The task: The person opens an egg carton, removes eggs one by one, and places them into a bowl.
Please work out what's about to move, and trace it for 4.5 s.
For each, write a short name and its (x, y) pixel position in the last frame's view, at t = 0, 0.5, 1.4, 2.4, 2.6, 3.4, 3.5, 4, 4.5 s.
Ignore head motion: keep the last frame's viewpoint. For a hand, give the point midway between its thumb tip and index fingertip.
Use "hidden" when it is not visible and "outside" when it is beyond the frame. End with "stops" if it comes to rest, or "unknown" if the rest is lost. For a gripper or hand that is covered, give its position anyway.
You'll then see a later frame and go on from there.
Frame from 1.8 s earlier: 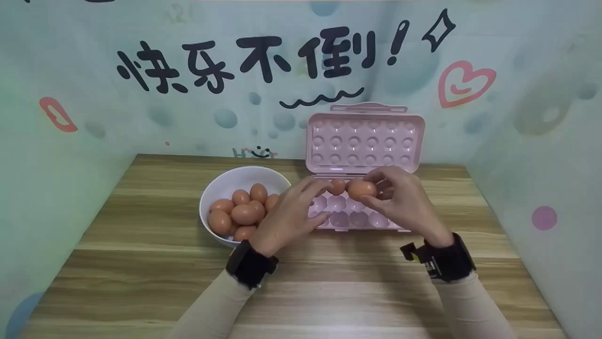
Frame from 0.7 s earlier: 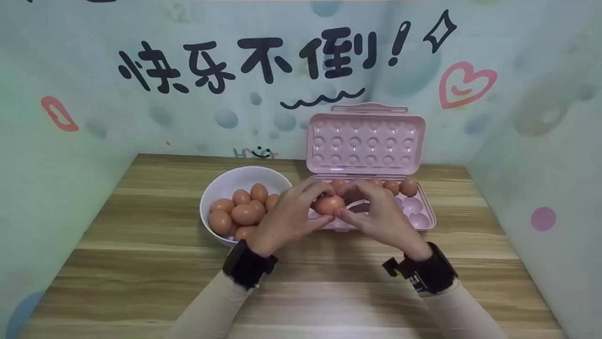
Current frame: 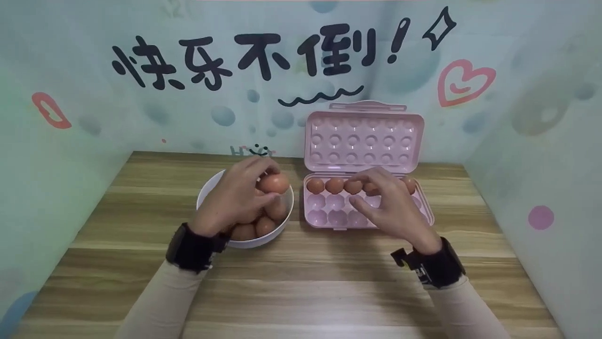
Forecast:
brown egg: (274, 184) (238, 188) (228, 192) hidden hidden (235, 196) stops
left hand: (277, 179) (241, 182) (231, 185) (262, 187) (274, 191) (293, 200) stops
right hand: (349, 185) (349, 188) (350, 189) (352, 184) (342, 181) (309, 183) (309, 184) (309, 179) (310, 178)

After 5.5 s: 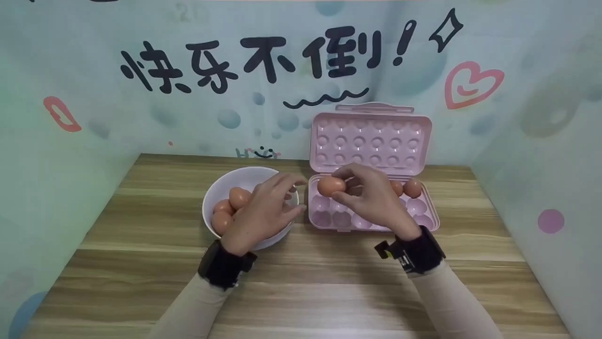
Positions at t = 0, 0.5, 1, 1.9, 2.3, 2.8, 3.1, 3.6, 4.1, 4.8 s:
brown egg: (331, 186) (324, 200) (307, 197) (264, 223) (261, 229) stops
left hand: (305, 188) (320, 194) (308, 192) (264, 215) (260, 220) (280, 209) (295, 198) (312, 195) (320, 199) (321, 201)
right hand: (331, 180) (324, 193) (325, 191) (347, 178) (349, 178) (352, 177) (354, 175) (355, 177) (338, 181) (337, 183)

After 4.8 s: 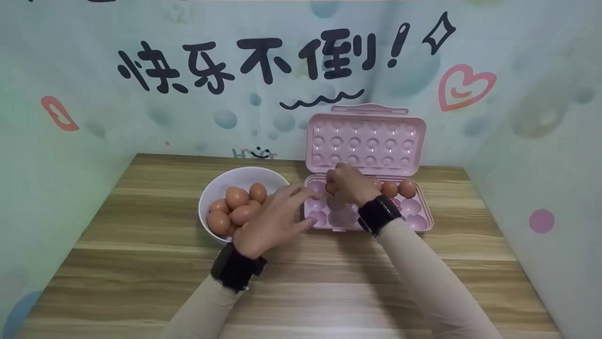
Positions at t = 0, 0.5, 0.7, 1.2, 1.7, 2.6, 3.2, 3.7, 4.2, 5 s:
brown egg: (333, 187) (334, 186) (340, 180) (336, 190) (324, 201) (269, 196) (260, 200) (261, 197) stops
left hand: (316, 201) (316, 198) (315, 196) (318, 193) (322, 194) (268, 189) (258, 193) (268, 189) (292, 193) (312, 203)
right hand: (332, 183) (332, 178) (335, 174) (336, 185) (324, 194) (338, 188) (338, 189) (346, 181) stops

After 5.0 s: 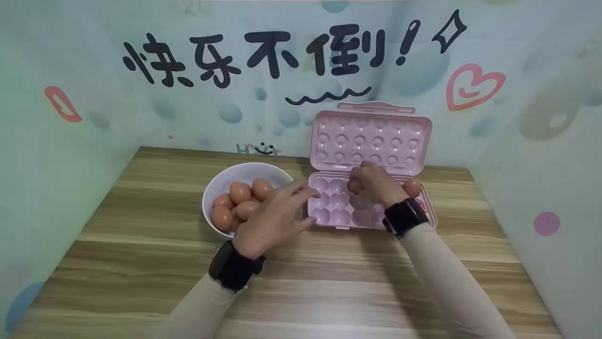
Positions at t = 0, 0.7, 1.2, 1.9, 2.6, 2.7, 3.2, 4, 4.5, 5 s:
brown egg: (355, 186) (355, 186) (356, 182) (336, 200) (320, 204) (309, 199) (241, 184) (223, 197) stops
left hand: (316, 199) (316, 199) (317, 197) (327, 194) (322, 196) (311, 192) (244, 178) (226, 191) (228, 188) (268, 189)
right hand: (354, 182) (356, 180) (353, 177) (336, 193) (332, 198) (337, 194) (349, 187) (355, 186) (367, 178) (376, 174)

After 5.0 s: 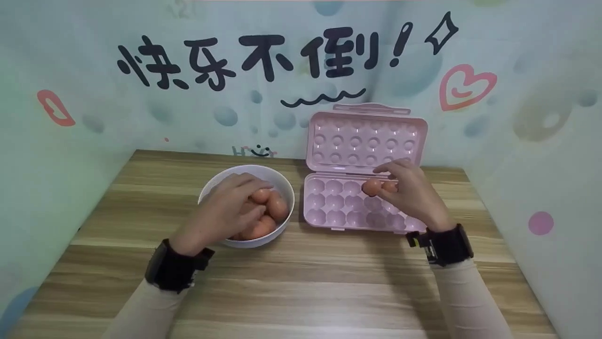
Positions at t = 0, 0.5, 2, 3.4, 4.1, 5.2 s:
brown egg: (372, 187) (371, 188) (370, 184) (325, 208) (276, 190) (230, 179)
left hand: (264, 192) (309, 205) (318, 202) (324, 200) (279, 184) (232, 172)
right hand: (371, 175) (368, 179) (367, 178) (326, 201) (341, 190) (342, 193)

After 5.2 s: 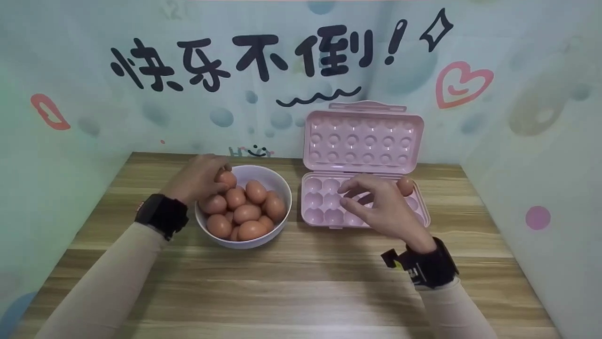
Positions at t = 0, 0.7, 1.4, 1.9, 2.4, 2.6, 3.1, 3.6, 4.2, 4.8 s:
brown egg: (386, 187) (386, 187) (386, 187) (386, 187) (385, 187) (385, 187) (384, 186) (385, 186) (360, 177) (332, 198)
left hand: (228, 173) (220, 176) (280, 183) (326, 199) (334, 207) (334, 208) (332, 208) (331, 205) (327, 191) (331, 192)
right hand: (338, 192) (358, 179) (387, 168) (383, 172) (385, 178) (382, 180) (381, 186) (382, 180) (361, 171) (334, 190)

